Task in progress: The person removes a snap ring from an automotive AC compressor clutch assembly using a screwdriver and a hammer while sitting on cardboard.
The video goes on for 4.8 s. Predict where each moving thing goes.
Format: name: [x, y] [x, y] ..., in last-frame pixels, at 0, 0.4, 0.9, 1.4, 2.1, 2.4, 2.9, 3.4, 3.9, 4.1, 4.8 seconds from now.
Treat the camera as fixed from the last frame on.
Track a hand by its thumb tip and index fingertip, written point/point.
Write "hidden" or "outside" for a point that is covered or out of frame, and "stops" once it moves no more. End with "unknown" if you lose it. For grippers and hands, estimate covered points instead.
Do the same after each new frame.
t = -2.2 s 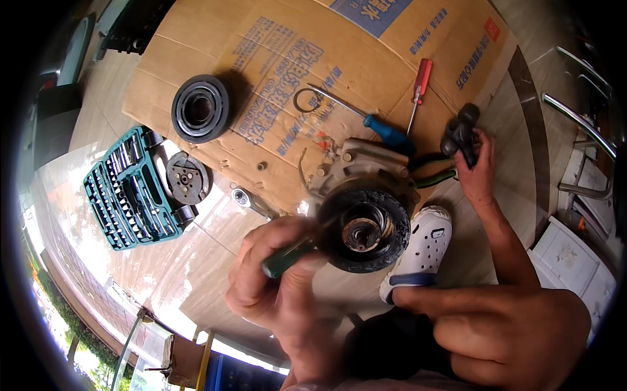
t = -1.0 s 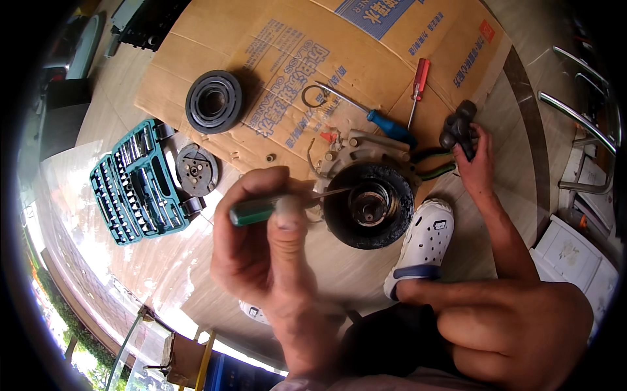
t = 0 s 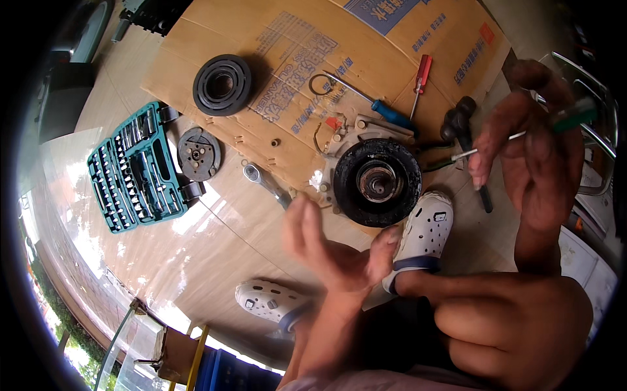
green-handled screwdriver: [534, 130] [420, 95] [409, 114] [439, 172] [489, 129] [510, 134] [471, 199] [452, 235] [445, 231] [433, 229] [415, 220]
AC compressor with black clutch coil: [375, 174] [380, 174] [362, 176] [373, 190] [375, 194] [377, 204] [384, 210] [383, 206] [383, 204] [372, 205] [379, 203]
left hand: [397, 224]/[307, 199] [443, 204]/[325, 168] [411, 194]/[308, 166] [405, 234]/[342, 155] [411, 237]/[344, 160] [407, 245]/[346, 179] [413, 251]/[357, 184] [414, 244]/[349, 178] [415, 240]/[352, 179] [408, 241]/[343, 183] [409, 247]/[352, 181]
right hand: [447, 143]/[455, 133] [401, 103]/[418, 115] [393, 122]/[407, 141] [424, 178]/[436, 188] [469, 129]/[459, 128] [513, 134]/[488, 110] [489, 258]/[461, 190] [413, 256]/[431, 218] [431, 240]/[430, 221] [419, 239]/[419, 222] [411, 232]/[419, 217]

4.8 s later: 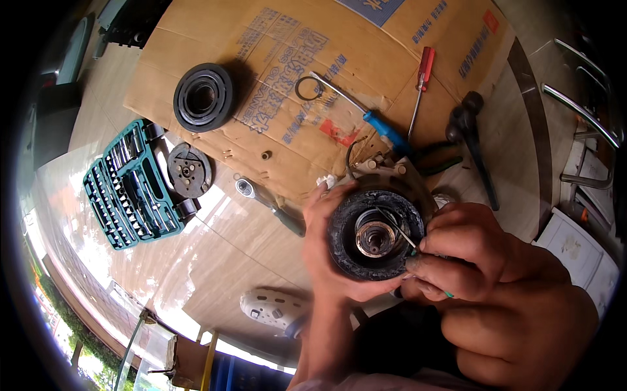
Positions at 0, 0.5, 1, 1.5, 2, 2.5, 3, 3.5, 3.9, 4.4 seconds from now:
green-handled screwdriver: [415, 250] [446, 257] [421, 253] [424, 249] [417, 252] [416, 259] [414, 256] [443, 264] [423, 259] [431, 261]
AC compressor with black clutch coil: [377, 223] [371, 224] [369, 228] [375, 232] [379, 234] [378, 229] [380, 231] [384, 236] stops
left hand: [410, 266]/[347, 198] [412, 266]/[330, 190] [405, 268]/[313, 194] [411, 267]/[335, 199] [411, 268]/[345, 207] [413, 267]/[343, 202] [412, 270]/[342, 203] [416, 267]/[358, 213] [414, 268]/[354, 214] [415, 267]/[352, 208]
right hand: [412, 258]/[419, 252] [432, 280]/[460, 270] [409, 281]/[433, 262] [439, 301]/[427, 276] [436, 300]/[419, 290] [434, 299]/[435, 288] [423, 280]/[419, 270] [446, 305]/[435, 299] [448, 300]/[435, 297] [439, 268]/[426, 258]

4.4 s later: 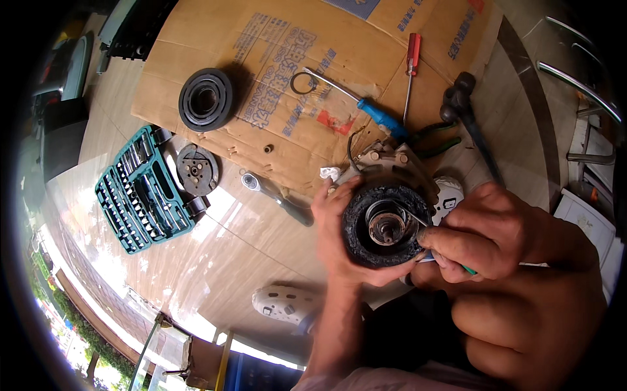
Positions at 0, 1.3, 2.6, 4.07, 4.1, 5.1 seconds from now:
green-handled screwdriver: [433, 235] [447, 243] [469, 252] [473, 192] [474, 192] [476, 211]
AC compressor with black clutch coil: [386, 213] [392, 219] [402, 225] [369, 219] [371, 220] [368, 204]
left hand: [420, 246]/[351, 188] [423, 250]/[359, 197] [408, 268]/[394, 185] [380, 270]/[345, 177] [381, 271]/[344, 178] [383, 256]/[342, 164]
right hand: [442, 244]/[426, 231] [438, 250]/[435, 235] [449, 253]/[455, 237] [478, 208]/[472, 188] [477, 209]/[471, 189] [479, 228]/[472, 204]

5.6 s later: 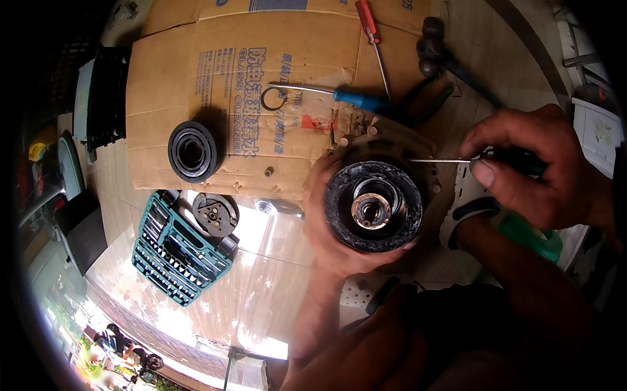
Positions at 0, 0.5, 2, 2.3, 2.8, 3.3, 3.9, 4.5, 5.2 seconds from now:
green-handled screwdriver: [480, 160] [484, 162] [464, 217] [460, 210] [459, 185] [431, 204] [467, 252] [449, 219] [451, 225]
AC compressor with black clutch coil: [375, 194] [378, 198] [415, 202] [404, 198] [366, 190] [367, 193] [376, 197] [387, 198] [396, 197]
left hand: [408, 237]/[341, 165] [408, 241]/[332, 168] [432, 227]/[383, 179] [425, 223]/[371, 176] [409, 228]/[338, 157] [403, 238]/[320, 164] [404, 244]/[329, 173] [410, 235]/[342, 174] [418, 234]/[352, 190]
right hand: [487, 178]/[473, 153] [498, 183]/[481, 155] [464, 230]/[460, 211] [458, 220]/[451, 205] [447, 210]/[449, 179] [452, 243]/[463, 192] [408, 262]/[424, 208] [422, 232]/[441, 203] [432, 231]/[438, 208]

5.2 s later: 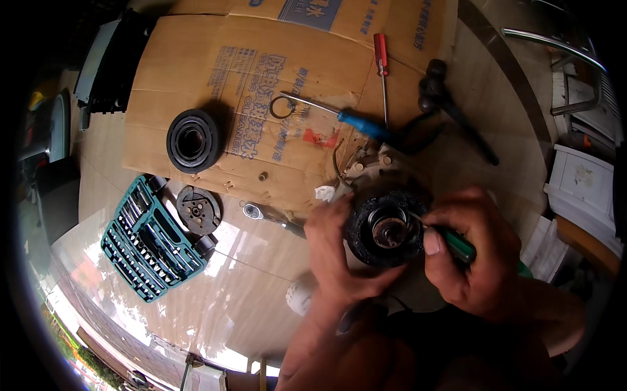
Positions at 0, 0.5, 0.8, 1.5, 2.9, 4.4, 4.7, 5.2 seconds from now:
green-handled screwdriver: [441, 234] [449, 237] [441, 236] hidden [432, 231] [397, 208] [427, 213] [442, 239]
AC compressor with black clutch coil: [386, 213] [381, 214] [349, 191] stops
black ball-peen hammer: [447, 104] [447, 104] [447, 104] [447, 104] [429, 100] [546, 267] [534, 255] [476, 167]
left hand: [400, 252]/[348, 201] [397, 256]/[346, 201] [402, 252]/[355, 217] [462, 237]/[473, 214] [409, 210]/[413, 186] [433, 210]/[440, 185] [412, 189]/[413, 167] [421, 203]/[425, 191]
right hand: [422, 240]/[432, 217] [440, 242]/[440, 222] [430, 239]/[433, 220] [425, 217]/[425, 205] [422, 118]/[432, 83] [524, 328]/[543, 277] [503, 285]/[522, 239] [467, 175]/[484, 144]

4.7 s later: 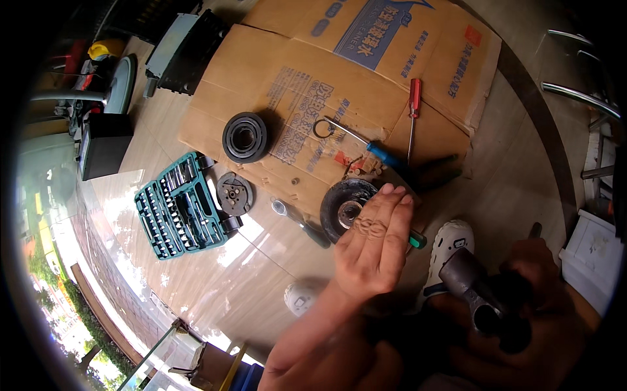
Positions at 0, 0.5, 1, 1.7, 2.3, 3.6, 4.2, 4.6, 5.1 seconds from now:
green-handled screwdriver: [408, 235] [419, 261] hidden hidden [344, 235] [288, 203] [293, 210] [308, 237] [420, 198]
AC compressor with black clutch coil: [350, 202] [350, 202] [350, 202] [392, 227] [384, 226] [334, 171] [351, 187] [367, 180] [358, 186]
black ball-peen hammer: [495, 291] [476, 211] [462, 158] stops
left hand: [400, 213]/[402, 195] [408, 228]/[411, 217] [423, 253]/[429, 239] [326, 246]/[338, 230] [366, 226]/[362, 206] [299, 182]/[315, 176] [315, 181]/[334, 193] [330, 203]/[316, 184] [475, 220]/[492, 183]
right hand: [464, 316]/[486, 275] [467, 218]/[487, 191] [440, 176]/[455, 150] [388, 257]/[399, 207] [379, 250]/[394, 196] [346, 197]/[338, 137] [357, 220]/[376, 173] [379, 222]/[392, 166] [456, 194]/[462, 164]

